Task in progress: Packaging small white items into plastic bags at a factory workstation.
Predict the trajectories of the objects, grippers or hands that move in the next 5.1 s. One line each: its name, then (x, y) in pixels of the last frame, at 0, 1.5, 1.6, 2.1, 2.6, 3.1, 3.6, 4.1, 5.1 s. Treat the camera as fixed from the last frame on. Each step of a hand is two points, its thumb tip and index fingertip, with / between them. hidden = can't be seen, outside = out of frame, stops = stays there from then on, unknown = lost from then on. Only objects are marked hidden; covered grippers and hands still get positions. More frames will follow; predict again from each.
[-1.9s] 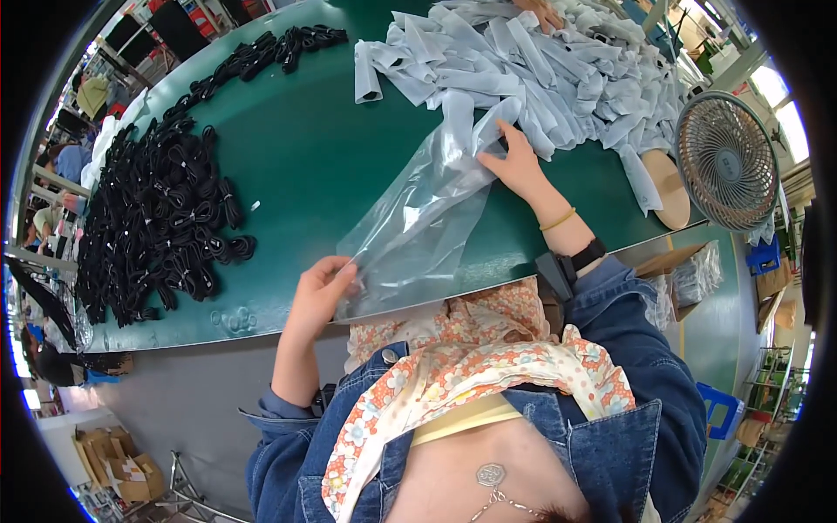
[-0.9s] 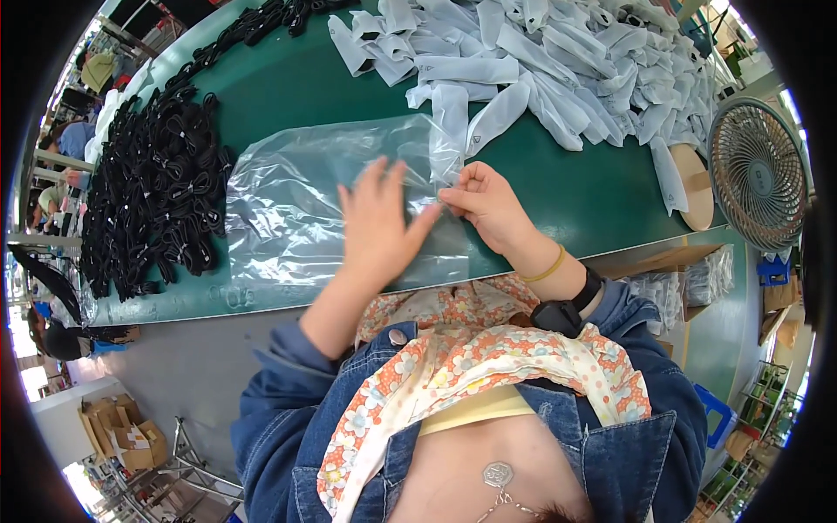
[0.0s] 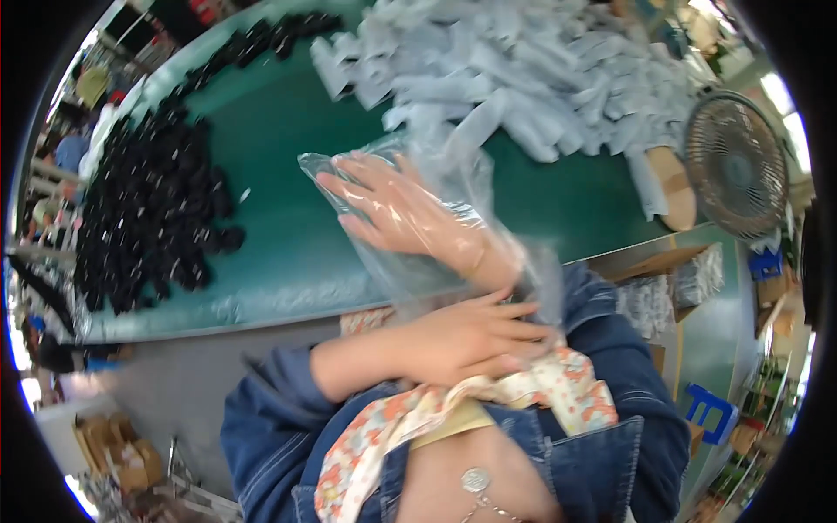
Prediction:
clear plastic bag: (425, 222) (248, 254) (261, 251) (302, 243) (331, 241) (239, 179) (279, 152) stops
pile of coiled black cables: (150, 203) (150, 203) (150, 203) (150, 203) (150, 203) (150, 203) (150, 203) (150, 203) (156, 171)
cable in white sleeve: (646, 183) (646, 194) (643, 196) (565, 168) (542, 179) (540, 171) (546, 172) (553, 174) hidden
cable in white sleeve: (422, 159) (422, 159) (422, 159) (422, 159) (422, 159) (422, 159) (422, 159) (431, 192) (442, 205)
cable in white sleeve: (473, 128) (473, 128) (473, 128) (473, 128) (473, 128) (473, 128) (457, 143) (442, 156) (457, 173)
left hand: (507, 376)/(536, 352) (175, 245)/(171, 236) (185, 242)/(178, 233) (234, 254)/(211, 242) (259, 246)/(233, 225) (190, 206)/(156, 221) (344, 270)/(305, 252) (330, 270)/(299, 251) (184, 159)/(165, 174)
right hand: (348, 226)/(329, 178) (654, 209)/(666, 196) (657, 205)/(671, 196) (541, 173)/(574, 143) (523, 201)/(541, 158) (532, 193)/(546, 151) (400, 129)/(398, 83) (436, 229)/(418, 206) (461, 237)/(439, 216)

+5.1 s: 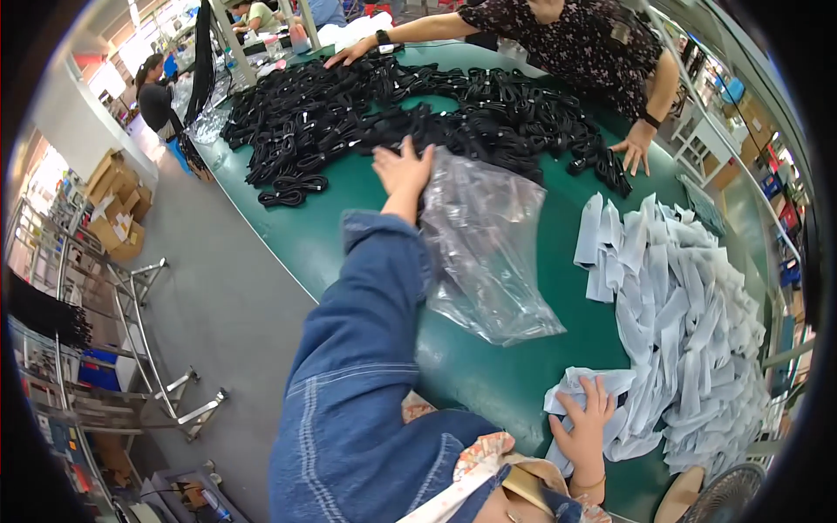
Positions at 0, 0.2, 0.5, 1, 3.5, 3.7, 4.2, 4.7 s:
pile of coiled black cables: (392, 118) (408, 124) (391, 121) (440, 145) (413, 108) (453, 143) (583, 263) (583, 263)
cable in white sleeve: (573, 399) (583, 385) hidden hidden hidden hidden hidden hidden
left hand: (432, 147)/(403, 135) (436, 142)/(425, 129) (238, 186)/(223, 194) (331, 103)/(310, 104) (377, 72)/(382, 78) (452, 81)/(460, 80) (314, 157)/(317, 139) (319, 155)/(318, 139)
right hand: (557, 422)/(561, 399) (559, 419)/(566, 391) (468, 432)/(458, 408) (465, 452)/(460, 419) (430, 401)/(405, 377) (444, 381)/(419, 359) (412, 374)/(392, 352) (401, 380)/(374, 345)

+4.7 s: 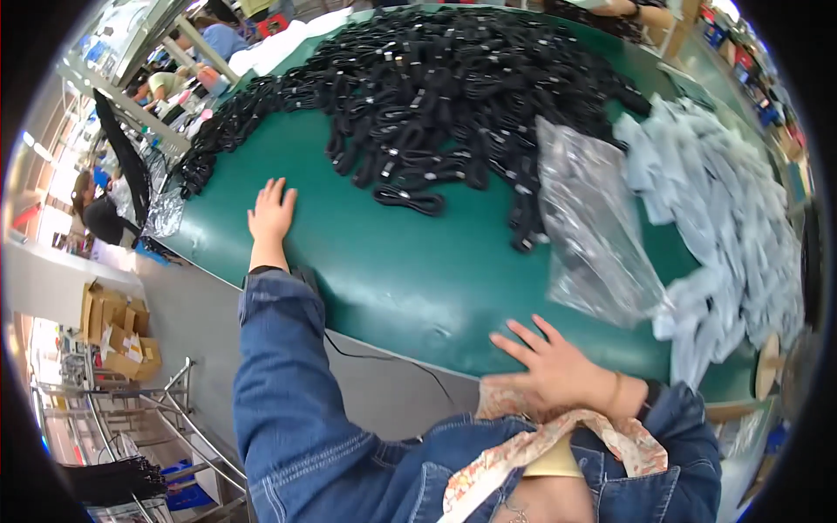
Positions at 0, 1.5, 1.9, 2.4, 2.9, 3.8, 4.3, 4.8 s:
clear plastic bag: (595, 222) (592, 221) (618, 277) (649, 327) (658, 349) (643, 344) stops
pile of coiled black cables: (445, 98) (445, 98) (445, 98) (445, 98) (492, 117) (484, 98) (480, 94) (480, 89)
cable in white sleeve: hidden (687, 341) (724, 352) stops
left hand: (299, 196)/(287, 178) (586, 250)/(563, 245) (619, 326)/(607, 322) (641, 346)/(636, 344) (593, 292)/(591, 274) (557, 123)/(506, 39) (512, 116)/(508, 65) (499, 160)/(500, 136)
right hand: (525, 398)/(487, 382) (668, 367)/(676, 345) (677, 390)/(687, 368) (649, 388)/(654, 362) (623, 361)/(634, 316) (611, 365)/(614, 327) stops

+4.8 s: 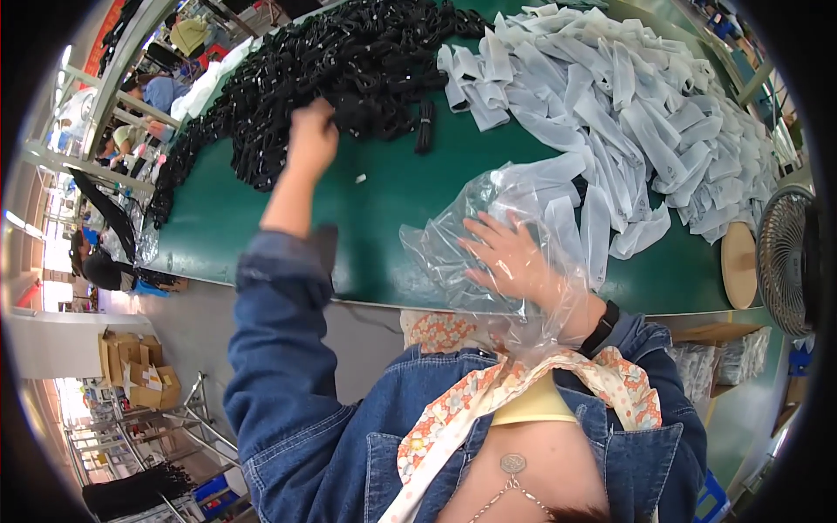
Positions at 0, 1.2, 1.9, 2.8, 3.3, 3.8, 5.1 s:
clear plastic bag: (490, 251) (408, 192) (374, 204) stops
pile of coiled black cables: (333, 78) (336, 99) stops
cable in white sleeve: (533, 213) (533, 213) (533, 213) (517, 227) (522, 227) (552, 238) (498, 230)
cable in white sleeve: (559, 231) (559, 231) (568, 248) (603, 241) (599, 242) hidden (559, 247)
left hand: (326, 133)/(322, 115) (331, 193)/(324, 185) (321, 170)/(312, 146) (531, 221)/(519, 204) (535, 220)/(524, 194) (547, 252)/(540, 188) (490, 247)/(479, 219)
right hand: (472, 274)/(464, 241) (388, 222)/(375, 189) (559, 241)/(554, 224) (588, 258)/(590, 242) (588, 259)/(589, 243) (561, 252)/(558, 237) (562, 273)/(575, 253)

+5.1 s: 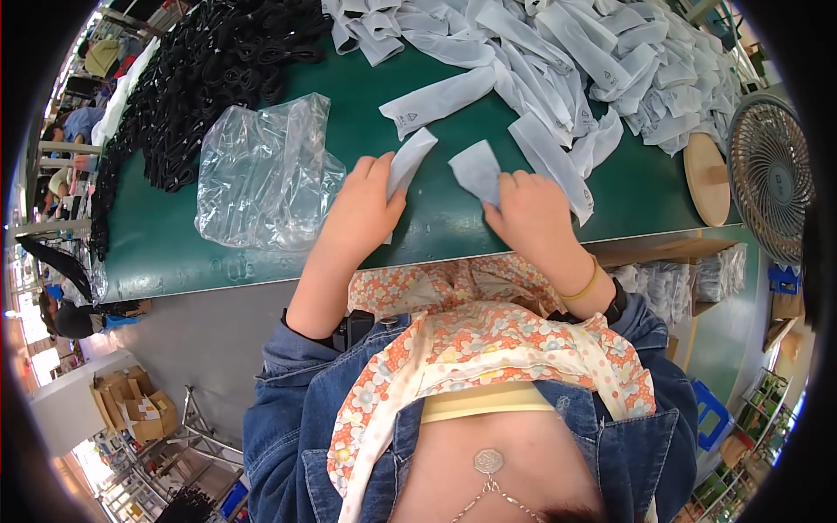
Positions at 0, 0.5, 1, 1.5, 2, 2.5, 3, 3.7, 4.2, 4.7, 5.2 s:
clear plastic bag: (268, 174) (268, 174) (268, 174) (268, 174) (268, 174) (268, 174) (268, 174) (268, 174) (259, 185) (279, 175) (300, 176)
cable in white sleeve: (405, 170) (414, 179) (415, 175) (421, 170) (395, 168) (413, 170) (416, 174) (405, 161) (376, 217) (328, 159) (285, 119)
cable in white sleeve: (438, 99) (438, 99) (438, 99) (438, 99) (443, 95) (440, 154) (442, 166) (414, 149) (378, 210) (330, 155) (288, 114)
cable in white sleeve: (480, 177) (450, 190) (443, 180) (450, 177) (418, 166) (431, 172) (435, 174) (417, 156) (394, 208) (344, 150) (301, 110)
cable in white sleeve: (552, 166) (552, 166) (531, 144) (506, 145) (380, 181) (394, 175) (395, 176) (388, 177) (360, 246) (313, 174) (274, 133)
cable in white sleeve: hidden hidden hidden (535, 109) (535, 109) (535, 109) (497, 129) (425, 130) (378, 189) (336, 146) (290, 105)
left hand: (404, 191)/(387, 162) (429, 204)/(407, 173) (443, 209)/(417, 163) (448, 209)/(428, 169) (424, 207)/(423, 171) (440, 208)/(444, 167) (443, 211)/(451, 169) (391, 214)/(389, 189) (286, 194)/(287, 167) (320, 232)/(314, 213) (310, 278)/(309, 276)
right hand: (497, 206)/(509, 181) (438, 191)/(453, 172) (513, 187)/(520, 165) (523, 171)/(527, 162) (443, 115)/(441, 99) (466, 167)/(460, 146) (517, 150)/(518, 126) (438, 206)/(445, 128) (456, 235)/(393, 165) (334, 201)/(340, 178) (306, 154)/(317, 98)

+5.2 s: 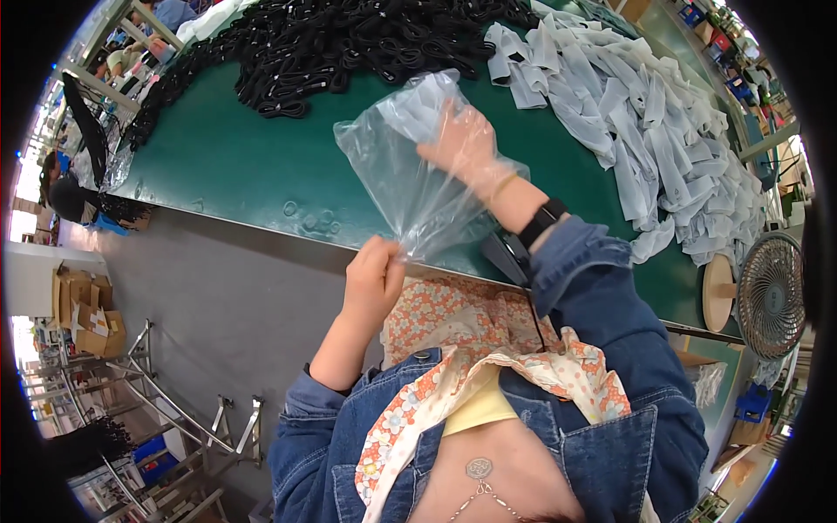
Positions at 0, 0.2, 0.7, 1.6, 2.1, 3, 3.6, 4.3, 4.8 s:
clear plastic bag: (421, 167) (416, 178) (402, 180) (382, 177) stops
cable in white sleeve: (421, 111) (414, 124) (397, 110) (381, 126) stops
cable in white sleeve: hidden hidden hidden hidden (560, 233) (481, 216) (494, 205) (507, 218) (502, 214)
cable in white sleeve: hidden hidden hidden hidden (550, 193) (543, 218) (543, 218) (532, 226) (528, 232)
cable in white sleeve: hidden hidden hidden hidden hidden (577, 226) (598, 215) (584, 241) (577, 231)
bunch of white-sleeved cables: (519, 65) (519, 65) (519, 65) (520, 98) (551, 150) (569, 163) stops
left hand: (395, 263)/(398, 260) (391, 277)/(393, 274) (362, 196)/(362, 200) (241, 280)/(248, 269) (550, 264)/(559, 242) (501, 232)/(495, 219) (497, 225)/(486, 197) (512, 250)/(505, 214) (514, 257)/(523, 231)
right hand: (422, 151)/(451, 108) (422, 159)/(451, 113) (390, 142)/(430, 104) (506, 104)/(508, 76) (580, 220)/(580, 208) (586, 248)/(588, 238) (542, 194)/(551, 187) (525, 249)/(537, 209) (571, 253)/(570, 236)

